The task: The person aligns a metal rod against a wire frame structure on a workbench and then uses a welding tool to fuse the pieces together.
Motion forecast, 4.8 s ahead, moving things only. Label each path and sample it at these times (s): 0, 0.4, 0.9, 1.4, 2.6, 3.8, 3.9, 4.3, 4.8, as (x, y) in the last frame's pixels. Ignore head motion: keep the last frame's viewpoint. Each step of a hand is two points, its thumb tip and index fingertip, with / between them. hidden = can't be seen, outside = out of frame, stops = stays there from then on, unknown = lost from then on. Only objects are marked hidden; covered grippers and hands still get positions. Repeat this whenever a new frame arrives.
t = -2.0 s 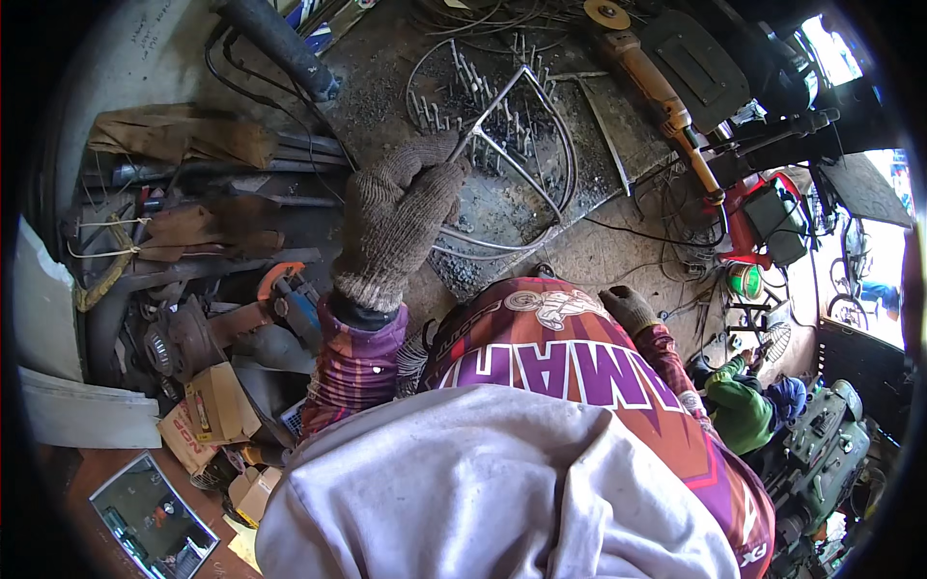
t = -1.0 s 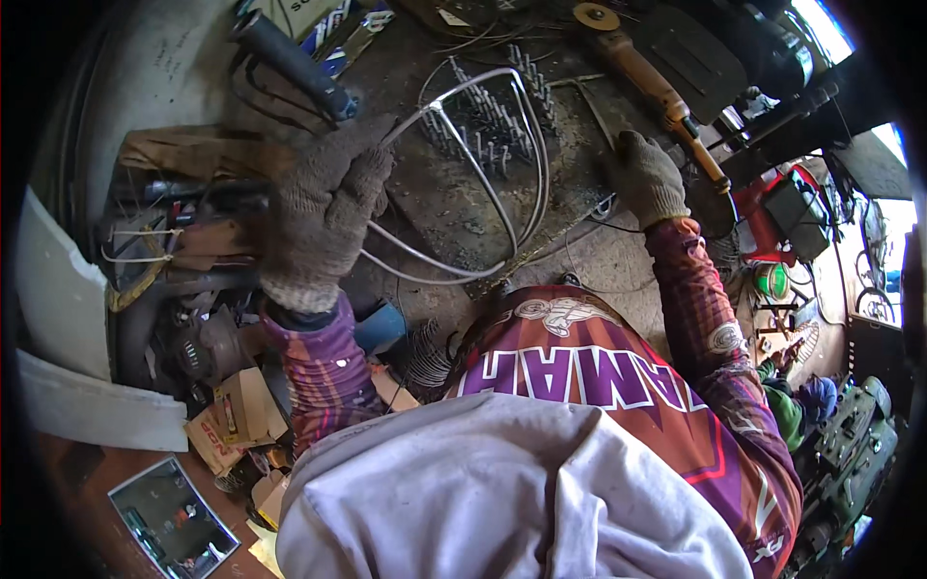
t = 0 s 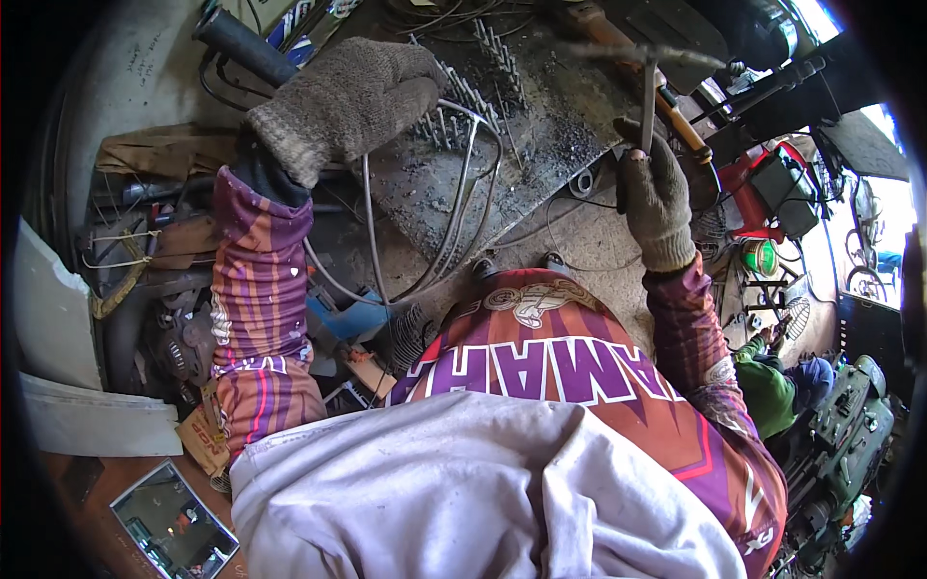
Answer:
curved metal wire frame: (416, 203) (430, 195) (438, 193) (457, 186) (447, 190) (439, 174) (449, 156) (471, 128) (460, 125)
T-shaped metal chipping hammer: (647, 104) (609, 119) (593, 104) (595, 109) (657, 79) (583, 101) (585, 103) (593, 114) (593, 114)
left hand: (432, 87)/(431, 80) (484, 77)/(476, 66) (499, 87)/(474, 68) (495, 76)/(481, 69) (490, 76)/(491, 64) (360, 137)/(378, 94) (359, 132)/(370, 87) (380, 124)/(381, 97) (390, 100)/(386, 101)
right hand: (630, 151)/(619, 127) (634, 149)/(623, 110) (638, 129)/(618, 83) (655, 135)/(628, 88) (661, 129)/(659, 92) (590, 121)/(607, 90) (585, 132)/(605, 99) (561, 158)/(551, 144) (489, 187)/(521, 134)

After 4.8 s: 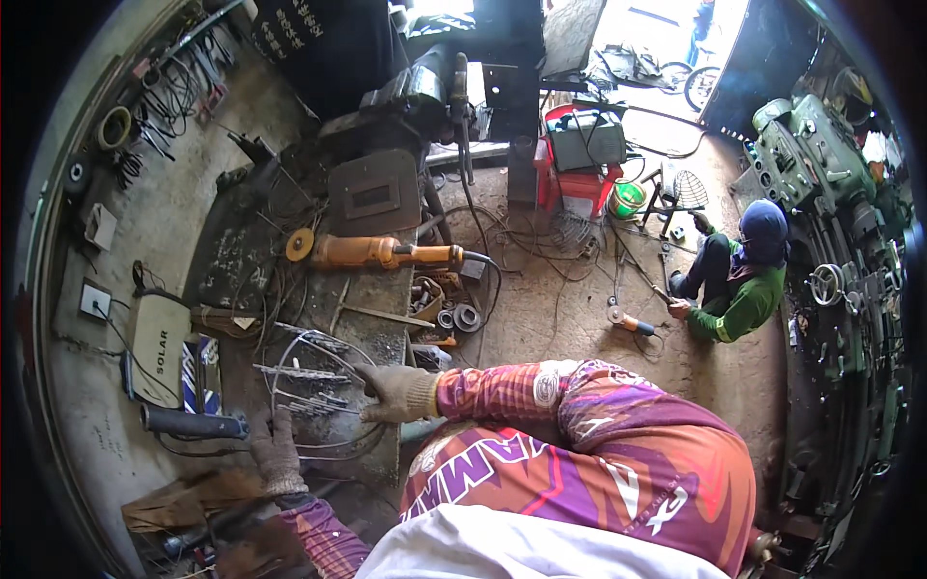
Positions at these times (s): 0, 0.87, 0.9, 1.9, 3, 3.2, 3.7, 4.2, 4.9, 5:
left hand: (279, 410)/(279, 411) (269, 394)/(275, 397) (270, 394)/(276, 398) (397, 418)/(379, 398) (396, 437)/(391, 434) (381, 444)/(371, 443) (374, 436)/(365, 438) stops
right hand: (368, 416)/(359, 366) (359, 408)/(353, 368) (359, 408)/(353, 368) (515, 391)/(520, 388) (563, 340)/(568, 348) (583, 352)/(587, 353) (570, 347)/(570, 346) (574, 342)/(580, 348) (580, 349)/(577, 347) (581, 352)/(577, 350)

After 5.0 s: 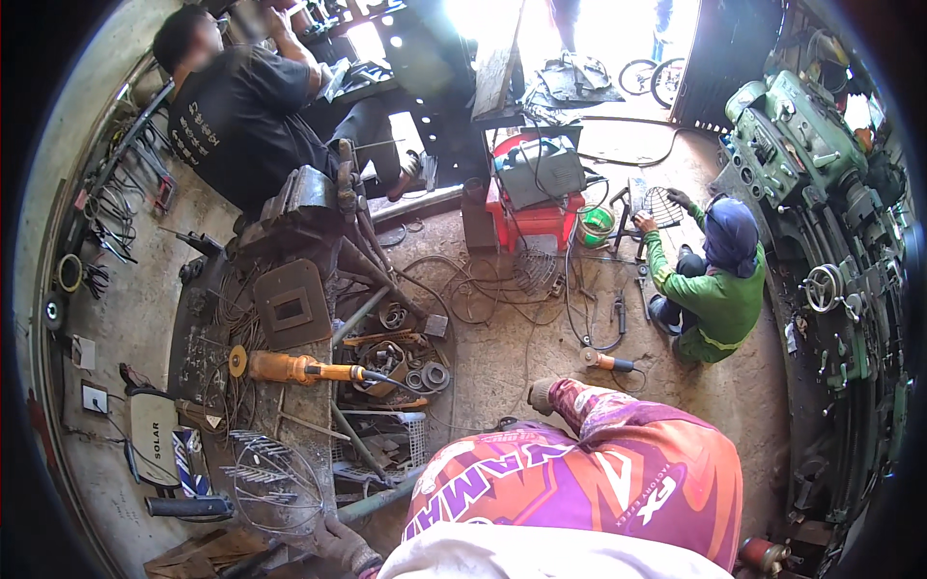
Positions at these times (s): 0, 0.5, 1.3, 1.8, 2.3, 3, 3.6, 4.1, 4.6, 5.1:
left hand: (328, 518)/(320, 518) (329, 516)/(321, 517) (330, 521)/(321, 519) (327, 521)/(320, 520) (299, 528)/(290, 523) (310, 523)/(303, 520) (315, 520)/(309, 519) (318, 519)/(311, 518) (318, 516)/(313, 515) (320, 523)/(314, 521)
right hand: (545, 409)/(541, 406) (542, 411)/(538, 406) (525, 406)/(530, 408) (523, 405)/(530, 404) (525, 402)/(529, 405) (551, 408)/(540, 404) (531, 408)/(538, 406) (522, 407)/(532, 406) (451, 366)/(445, 380) (455, 354)/(423, 386)

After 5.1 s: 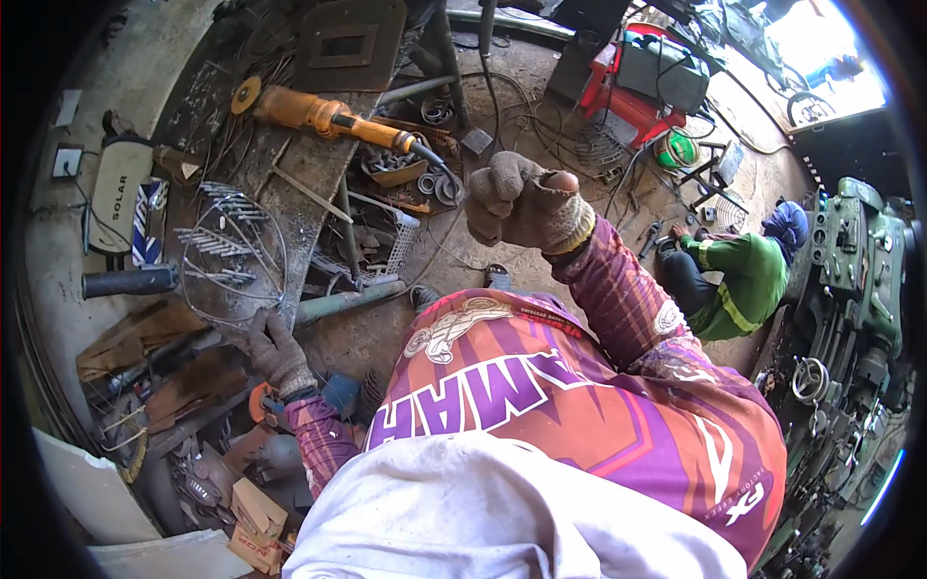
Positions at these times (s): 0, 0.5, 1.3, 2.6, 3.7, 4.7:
curved metal wire frame: (233, 262) (233, 262) (233, 262) (235, 265) (243, 260) (254, 260)
T-shaped metal chipping hammer: (306, 191) (306, 191) (306, 191) (306, 191) (299, 181) (187, 243)
left hand: (271, 316)/(264, 312) (277, 314)/(265, 311) (278, 312)/(266, 308) (199, 265)/(184, 258) (200, 265)/(191, 252) (182, 269)/(187, 254)
right hand: (581, 179)/(513, 195) (513, 180)/(489, 181) (580, 215)/(528, 222) (391, 231)/(392, 233) (315, 225)/(324, 202) (224, 286)/(225, 268)

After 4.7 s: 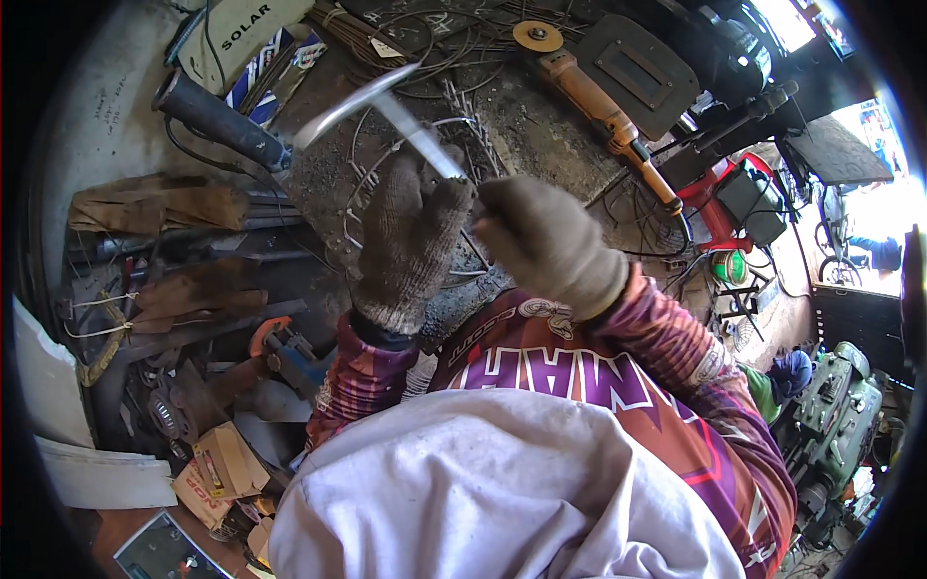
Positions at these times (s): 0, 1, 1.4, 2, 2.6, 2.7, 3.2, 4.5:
curved metal wire frame: (423, 203) (423, 203) (423, 203) (423, 203) (432, 200) (435, 201) (429, 195) (437, 156)
T-shaped metal chipping hammer: (416, 135) (326, 110) (326, 116) (321, 140) stops
left hand: (452, 172)/(433, 152) (331, 119)/(314, 115) (349, 108)/(335, 99) (360, 153)/(351, 140) (372, 202)/(352, 192) (369, 201)/(357, 196) (334, 188)/(339, 183) (348, 153)/(342, 150)
right hand: (484, 229)/(483, 206) (516, 194)/(524, 164) (517, 194)/(524, 168) (516, 195)/(521, 172) (522, 198)/(525, 177) (516, 210)/(521, 189) (506, 218)/(507, 224) (502, 166)/(505, 167)

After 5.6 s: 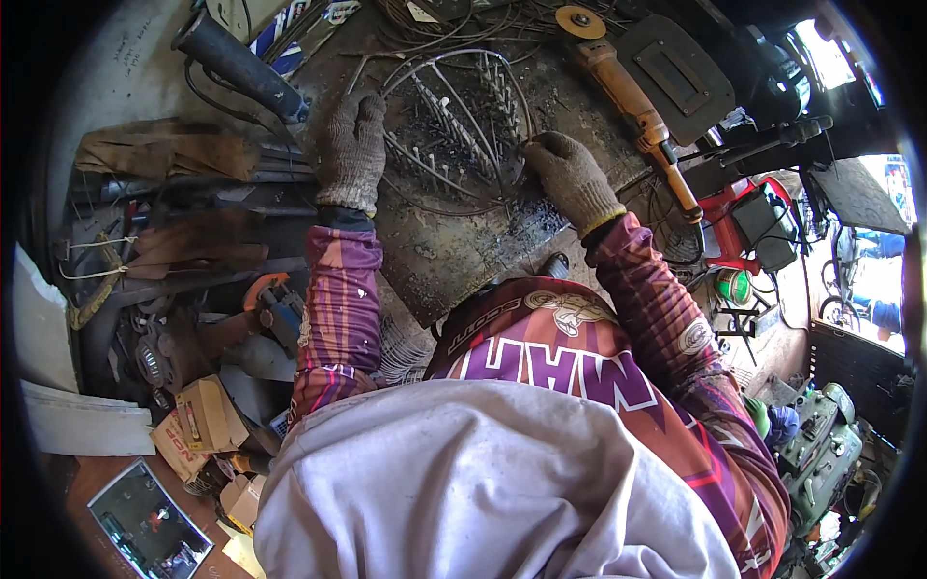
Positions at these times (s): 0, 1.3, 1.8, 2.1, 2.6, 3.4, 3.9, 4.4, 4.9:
left hand: (377, 102)/(373, 100) (371, 155)/(362, 148) (372, 155)/(364, 148) (368, 152)/(360, 147) (359, 138)/(347, 135) (365, 149)/(355, 149) (355, 139)/(341, 136) (362, 141)/(353, 136) (368, 144)/(357, 141)
right hand: (530, 148)/(526, 156) (520, 204)/(534, 174) (520, 209)/(534, 183) (515, 219)/(528, 177) (512, 220)/(521, 177) (516, 211)/(521, 176) (513, 217)/(515, 173) (515, 214)/(520, 174) (517, 199)/(527, 169)

